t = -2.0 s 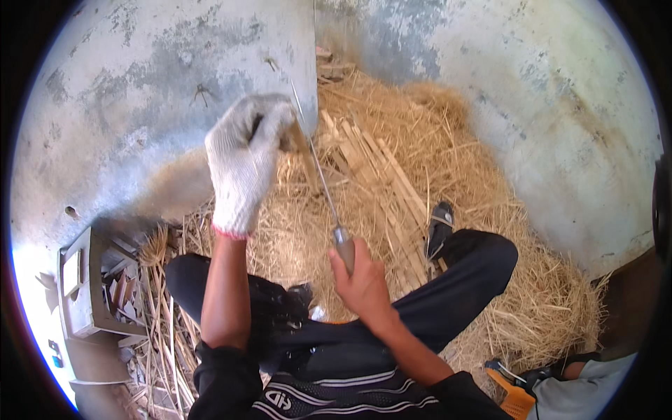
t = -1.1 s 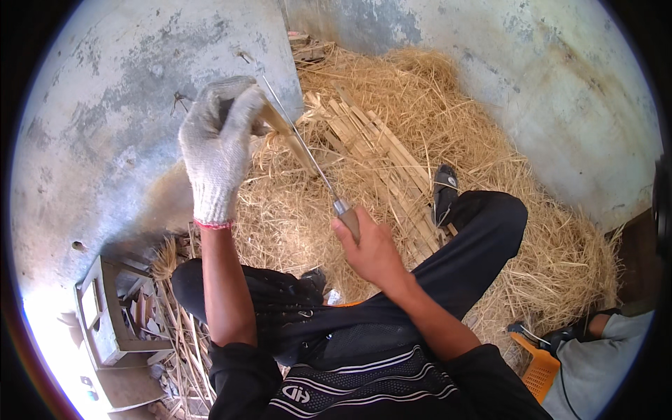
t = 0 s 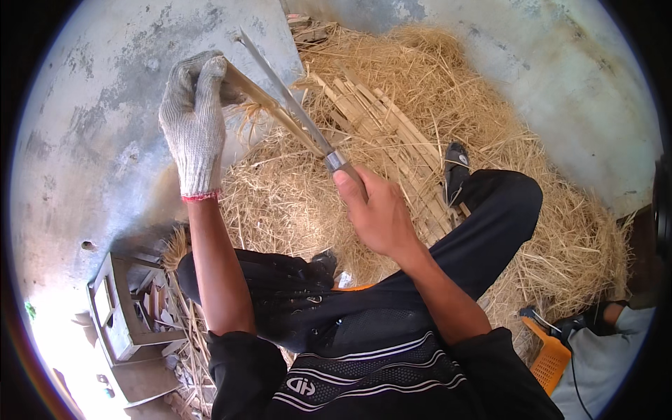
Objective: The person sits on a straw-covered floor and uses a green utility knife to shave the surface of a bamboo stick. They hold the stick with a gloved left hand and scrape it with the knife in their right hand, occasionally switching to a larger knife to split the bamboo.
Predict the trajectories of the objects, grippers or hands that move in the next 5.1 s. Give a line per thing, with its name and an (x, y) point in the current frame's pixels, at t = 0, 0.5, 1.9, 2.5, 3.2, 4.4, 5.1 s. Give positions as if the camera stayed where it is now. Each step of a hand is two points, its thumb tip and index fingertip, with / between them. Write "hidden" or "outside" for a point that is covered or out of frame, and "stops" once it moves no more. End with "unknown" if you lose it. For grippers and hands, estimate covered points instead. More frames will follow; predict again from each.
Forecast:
long bamboo strip: (288, 120) (291, 119) hidden (308, 98) (304, 74) (289, 84) (295, 78)
large knife with wooden handle: (313, 132) (333, 150) (353, 125) (344, 132) (354, 135) (343, 143) (350, 150)
left hand: (216, 63)/(216, 62) (228, 64)/(231, 59) unknown
right hand: (336, 177)/(344, 191) (358, 167)/(352, 194) (366, 163)/(377, 175) (349, 163)/(361, 169) (356, 157)/(368, 168) (355, 168)/(359, 188) (359, 166)/(363, 187)

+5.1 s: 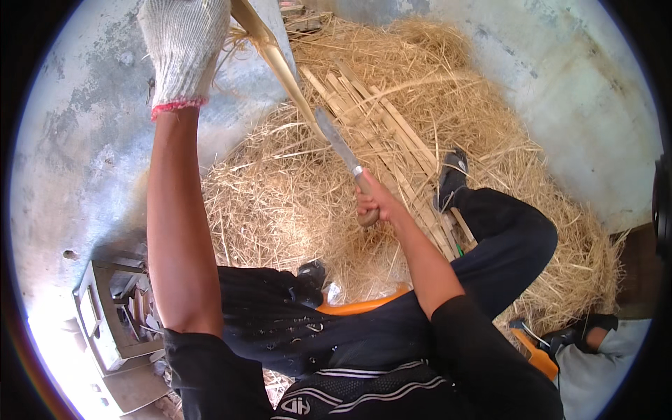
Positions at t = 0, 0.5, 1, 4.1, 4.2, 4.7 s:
long bamboo strip: (290, 82) (300, 85) (292, 77) hidden (277, 91) (259, 88)
large knife with wooden handle: (345, 153) (341, 160) (338, 143) (346, 111) (344, 153) (344, 139)
right hand: (354, 171)/(358, 194) (340, 171)/(349, 186) (349, 164)/(354, 183) (345, 145)/(347, 165) (342, 168)/(349, 183) (344, 169)/(347, 188)

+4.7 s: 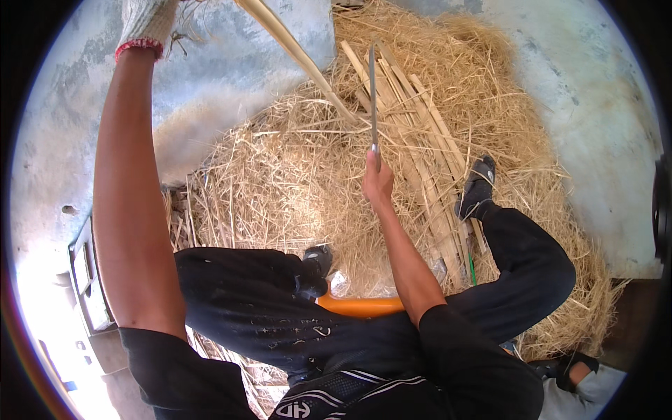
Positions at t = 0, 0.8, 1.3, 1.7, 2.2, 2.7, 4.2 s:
long bamboo strip: (296, 52) (285, 54) (285, 54) (289, 30) (303, 32) (308, 48) (322, 22)
large knife with wooden handle: (374, 124) (366, 171) (365, 163) (379, 129) (500, 34) (364, 100) (395, 144)
right hand: (369, 156)/(368, 176) (361, 184)/(367, 197) (361, 175)/(368, 193) (387, 145)/(385, 167) (488, 139)/(450, 127) (377, 203)/(379, 200) (390, 182)/(392, 193)

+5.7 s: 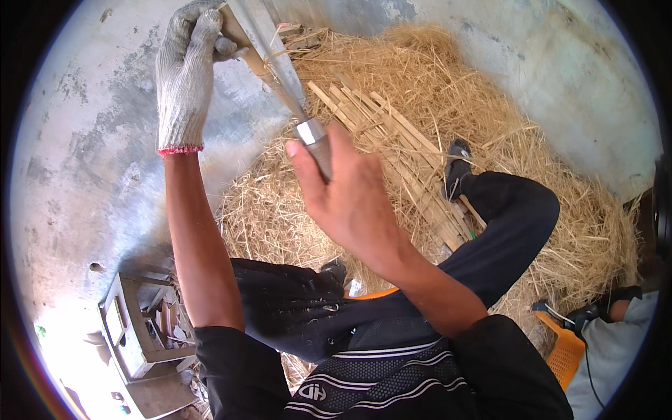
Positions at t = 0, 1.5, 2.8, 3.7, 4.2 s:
long bamboo strip: (279, 89) (269, 110) (266, 112) (266, 114) (260, 113)
large knife with wooden handle: (290, 89) (309, 80) (281, 83) (279, 116) (280, 119)
left hand: (205, 21)/(214, 15) (210, 11)/(207, 28) (186, 35)/(190, 36) (184, 49)/(192, 45) (189, 42)/(198, 39)
right hand: (295, 152)/(313, 163) (306, 114)/(316, 156) (284, 128)/(302, 167) (296, 137)/(305, 178) (295, 148)/(305, 173)

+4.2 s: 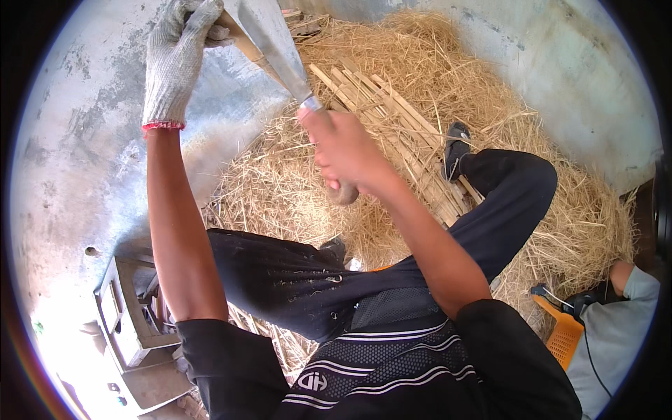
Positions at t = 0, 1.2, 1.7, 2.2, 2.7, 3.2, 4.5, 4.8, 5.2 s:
long bamboo strip: (273, 73) (286, 65) (284, 73) (298, 72) (291, 70) (284, 60) (275, 64) (274, 62) (262, 71)
large knife with wooden handle: (293, 79) (290, 82) (268, 78) (289, 83) (293, 85) (356, 152) (342, 133) (326, 107) (329, 120)
left hand: (209, 3)/(217, 3) (213, 8)/(223, 5) (211, 10)/(218, 6) outside outside outside outside outside (162, 11)/(171, 16)
right hand: (307, 106)/(315, 132) (296, 125)/(315, 138) (283, 122)/(298, 133) (305, 131)/(314, 149) (315, 135)/(322, 145) (362, 170)/(371, 185) (346, 146)/(353, 161) (336, 132)/(343, 146) (338, 145)/(345, 156)

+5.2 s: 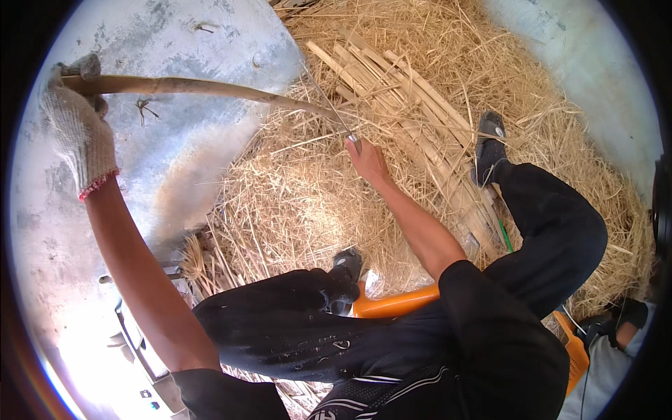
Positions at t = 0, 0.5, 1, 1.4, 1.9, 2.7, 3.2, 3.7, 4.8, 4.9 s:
long bamboo strip: (226, 89) (220, 85) (231, 86) (238, 89) (226, 104) (215, 134) (220, 146) (164, 168) (188, 213) (186, 216)
large knife with wooden handle: (338, 115) (358, 143) (366, 158) (365, 151) (365, 153) (370, 158) (381, 174) (380, 171) (376, 192) (376, 192)
right hand: (351, 148)/(361, 158) (364, 158)/(373, 176) (371, 171)/(382, 180) (371, 168)/(383, 176) (374, 169)/(387, 175) (376, 176)/(381, 190) (386, 188)/(398, 190) (383, 188)/(394, 193) (371, 115)/(366, 120) (372, 120)/(370, 124)

